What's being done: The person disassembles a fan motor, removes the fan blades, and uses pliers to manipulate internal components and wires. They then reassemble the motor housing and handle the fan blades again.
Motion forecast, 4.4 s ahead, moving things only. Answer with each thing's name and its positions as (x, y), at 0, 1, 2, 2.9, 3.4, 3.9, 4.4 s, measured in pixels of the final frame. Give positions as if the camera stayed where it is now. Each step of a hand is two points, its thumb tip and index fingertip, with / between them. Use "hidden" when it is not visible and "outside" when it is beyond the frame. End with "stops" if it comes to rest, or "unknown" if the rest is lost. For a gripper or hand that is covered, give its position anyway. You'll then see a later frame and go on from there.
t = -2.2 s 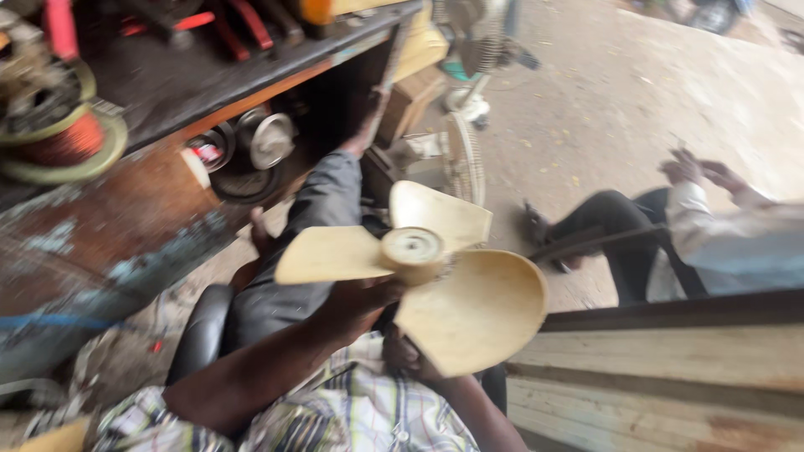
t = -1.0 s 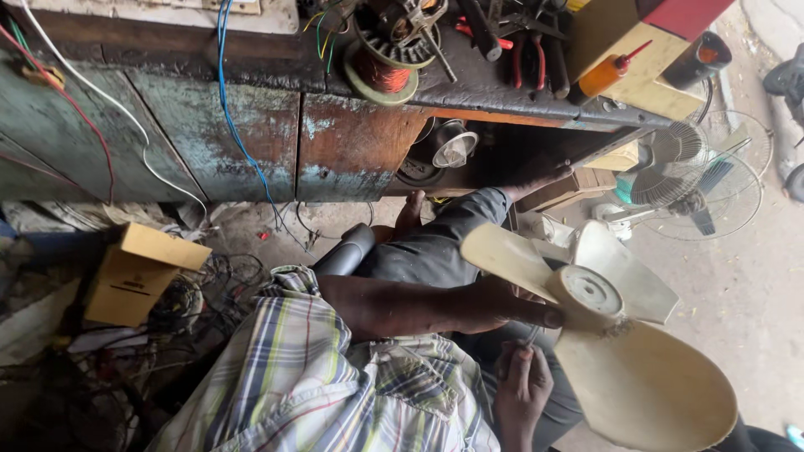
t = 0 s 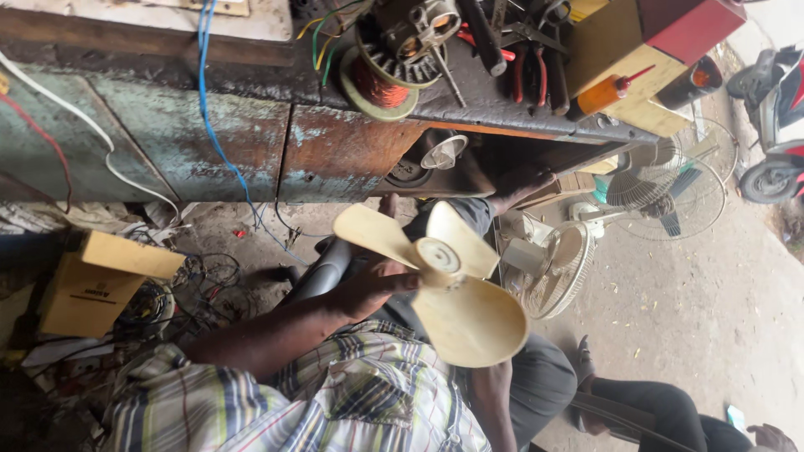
cream three-blade fan propeller: (436, 261) (416, 251) (402, 263) (477, 272) (503, 270) (508, 281) (501, 283)
metal fan motor with shaft: (415, 25) (415, 25) (415, 25) (415, 25) (415, 25) (410, 12) (407, 2)
thin steel rod tool: hidden (482, 243) (561, 32) stops
left hand: (414, 284)/(441, 260) (398, 259)/(406, 267) (381, 269)/(389, 255) (462, 291)/(471, 260) (477, 203)/(484, 135) unknown
right hand: (477, 342)/(473, 333) (488, 283)/(484, 274) (530, 169)/(539, 145) (466, 308)/(481, 261) (494, 298)/(513, 261) (514, 294)/(516, 274) (506, 307)/(508, 287)

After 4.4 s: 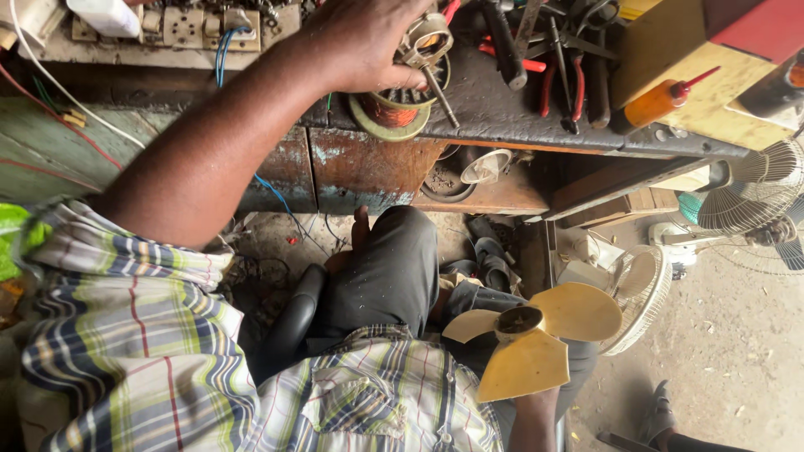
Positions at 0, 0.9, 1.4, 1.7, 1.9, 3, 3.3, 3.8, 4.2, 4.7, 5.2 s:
cream three-blade fan propeller: (521, 324) (504, 334) (509, 331) (504, 330) (490, 328) (519, 312) (505, 306) (477, 303) (487, 306) stops
metal fan motor with shaft: (415, 40) (418, 55) (418, 60) (468, 84) (483, 90) (497, 81) (504, 81) (487, 79) (492, 83) (504, 87) (496, 81)
spool of copper wire: (394, 105) (394, 105) (411, 127) (456, 144) (477, 154) (491, 141) stops
left hand: (415, 89)/(428, 7) (420, 108)/outside (424, 111)/(411, 1) (464, 136)/(465, 29) (480, 145)/(487, 36) (496, 123)/(496, 26) (499, 125)/(502, 30) (485, 121)/(486, 22) (490, 124)/(488, 25) (495, 125)/(502, 24) (484, 136)/(468, 31)
right hand: (524, 352)/(531, 329) (501, 356)/(512, 337) (499, 356)/(507, 338) (493, 358)/(501, 340) (495, 360)/(503, 342) (504, 333)/(512, 318) (496, 327)/(503, 310) (460, 328)/(486, 295) (467, 328)/(496, 298) (470, 321)/(499, 293) (469, 320)/(497, 293)

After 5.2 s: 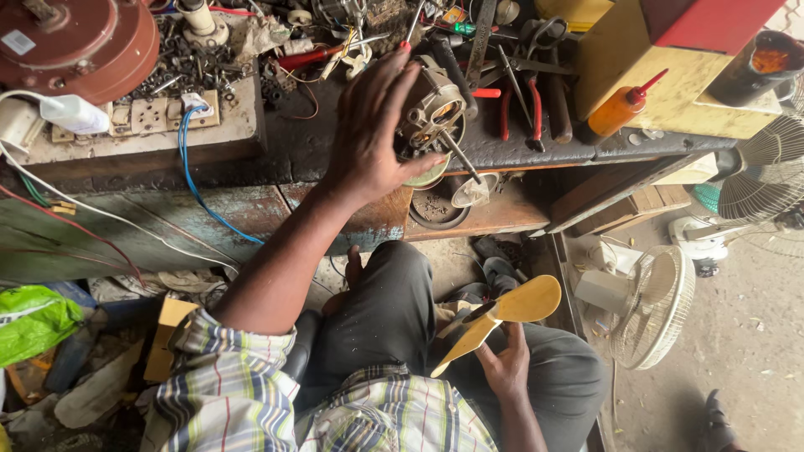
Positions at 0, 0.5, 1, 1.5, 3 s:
cream three-blade fan propeller: (487, 316) (500, 319) (495, 317) (508, 326) outside
left hand: (448, 155)/(406, 65) (453, 353)/(456, 296) (441, 357)/(441, 325) (443, 355)/(445, 329) outside
right hand: (473, 338)/(499, 307) (482, 337)/(510, 311) (475, 329)/(512, 312) (485, 334)/(528, 321) (522, 345)/(532, 332)

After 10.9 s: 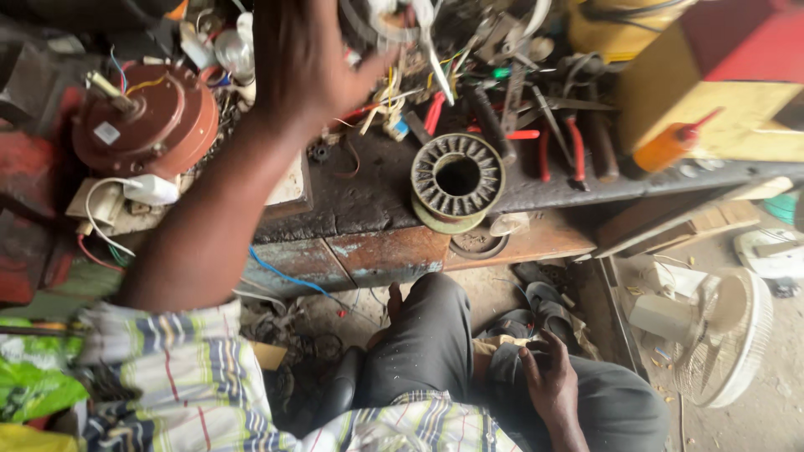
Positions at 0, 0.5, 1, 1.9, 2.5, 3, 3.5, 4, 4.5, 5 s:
metal fan motor with shaft: (383, 19) (320, 39) (225, 391) (470, 388) (529, 433) (528, 431) (498, 423) (515, 431) (483, 382) (479, 364)
left hand: (384, 65)/outside (320, 108)/outside (254, 439)/(137, 366) (486, 408)/(449, 352) (483, 359)/(482, 344) (390, 294)/(392, 294) (305, 158)/(276, 137) (465, 414)/(494, 354) (464, 361)/(489, 355) (474, 352)/(485, 344)
right hand: (523, 351)/(544, 332) (514, 370)/(533, 346) (474, 409)/(492, 374) (500, 417)/(508, 412) (558, 437)/(564, 435) (558, 444)/(565, 439) (526, 429)/(527, 425) (571, 439)/(566, 429) (571, 377)/(563, 327) (557, 171)/(579, 148)

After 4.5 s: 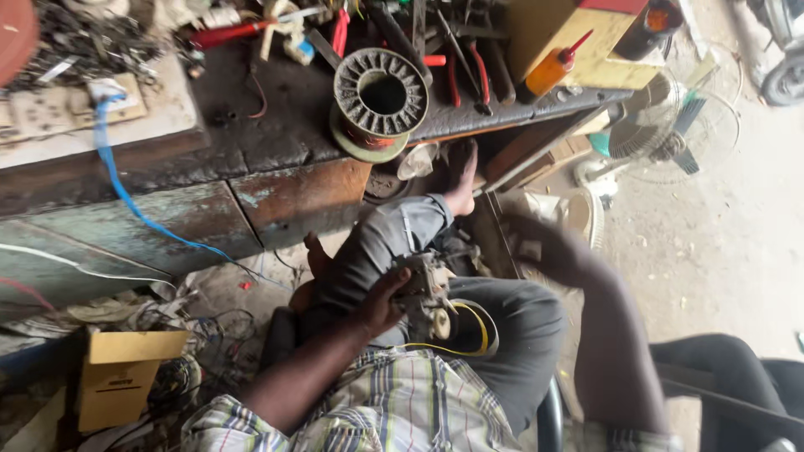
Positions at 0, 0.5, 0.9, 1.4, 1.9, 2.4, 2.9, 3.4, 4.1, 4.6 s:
metal fan motor with shaft: (425, 289) (417, 279) (418, 282) (419, 283) (419, 286) (420, 284) (418, 276) (415, 284) (409, 263) (430, 257)
thin steel rod tool: (456, 48) (456, 48) (456, 48) (465, 27) (390, 37) (304, 48) (216, 60) stops
left hand: (405, 271)/(427, 265) (411, 266)/(419, 261) (414, 263)/(420, 260) (417, 268)/(425, 267) (418, 272)/(426, 268) (418, 267)/(422, 263) (418, 263)/(419, 258) (413, 272)/(413, 265) (416, 271)/(407, 246) (439, 291)/(423, 230)
right hand: (506, 255)/(497, 211) (477, 76)/(495, 52) (473, 64)/(485, 47) (472, 53)/(504, 56) (522, 26)/(531, 30) outside (463, 96)/(490, 41) unknown

